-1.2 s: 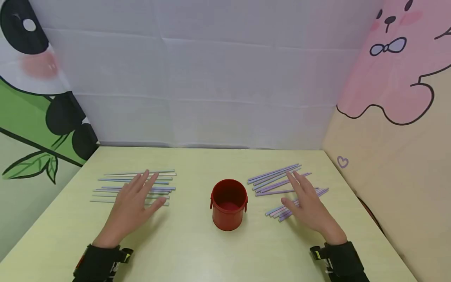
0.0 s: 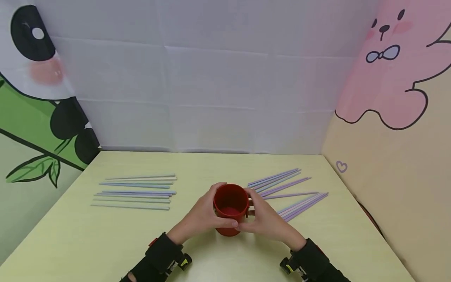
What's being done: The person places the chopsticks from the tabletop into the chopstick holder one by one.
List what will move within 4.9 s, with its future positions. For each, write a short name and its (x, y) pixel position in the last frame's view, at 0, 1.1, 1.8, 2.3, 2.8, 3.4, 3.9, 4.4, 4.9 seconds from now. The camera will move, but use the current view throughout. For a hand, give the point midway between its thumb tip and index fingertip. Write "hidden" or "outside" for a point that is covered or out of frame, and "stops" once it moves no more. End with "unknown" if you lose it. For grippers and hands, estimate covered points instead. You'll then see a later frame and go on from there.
purple chopstick: (304, 208) (304, 208) (305, 209) (308, 216) (290, 192) (264, 153) (244, 173) (239, 182) (238, 184)
right hand: (229, 207) (295, 210) (295, 213) (298, 216) (289, 194) (257, 155) (238, 173) (234, 182) (241, 179)

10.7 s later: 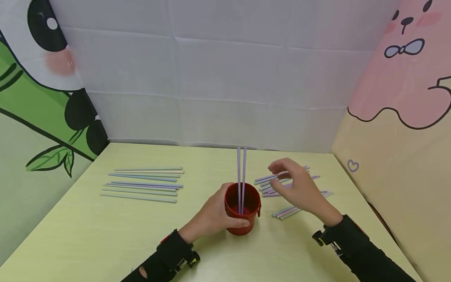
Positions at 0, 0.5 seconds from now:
right hand: (264, 175) (284, 190)

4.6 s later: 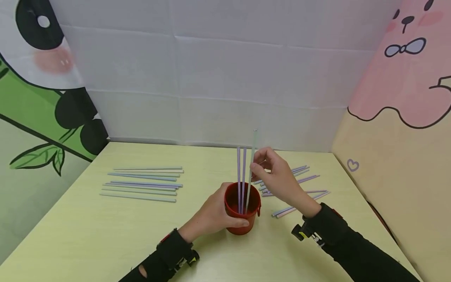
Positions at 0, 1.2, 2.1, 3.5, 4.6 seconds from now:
pale green chopstick: (251, 172) (246, 181) stops
pink chopstick: (303, 204) (303, 204) (303, 204) (309, 216) (291, 150)
right hand: (246, 164) (267, 170) (286, 203) (296, 218) (285, 149)

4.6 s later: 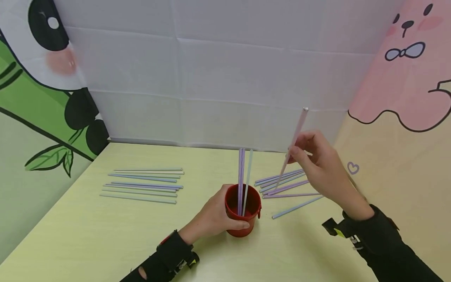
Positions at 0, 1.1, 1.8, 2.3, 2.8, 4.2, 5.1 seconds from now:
pink chopstick: (290, 151) (254, 174) (247, 181) stops
light blue chopstick: (300, 206) (300, 206) (300, 206) (300, 206) (300, 206) (302, 208) (288, 148)
right hand: (285, 150) (250, 165) (257, 167) (274, 177) (284, 193) (290, 208) (281, 149)

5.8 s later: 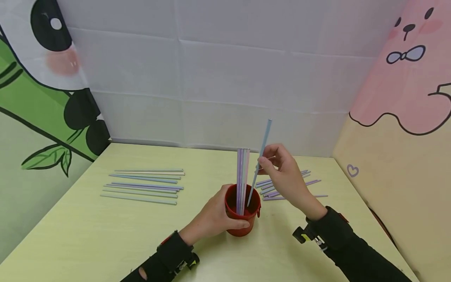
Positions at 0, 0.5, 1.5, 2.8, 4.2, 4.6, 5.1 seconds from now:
light blue chopstick: (259, 163) (255, 174) (248, 182) stops
purple chopstick: (295, 197) (295, 197) (295, 197) (296, 198) (279, 152) (266, 152) (254, 167)
right hand: (254, 158) (250, 169) (274, 168) (277, 200) (274, 147) (263, 143) (251, 157)

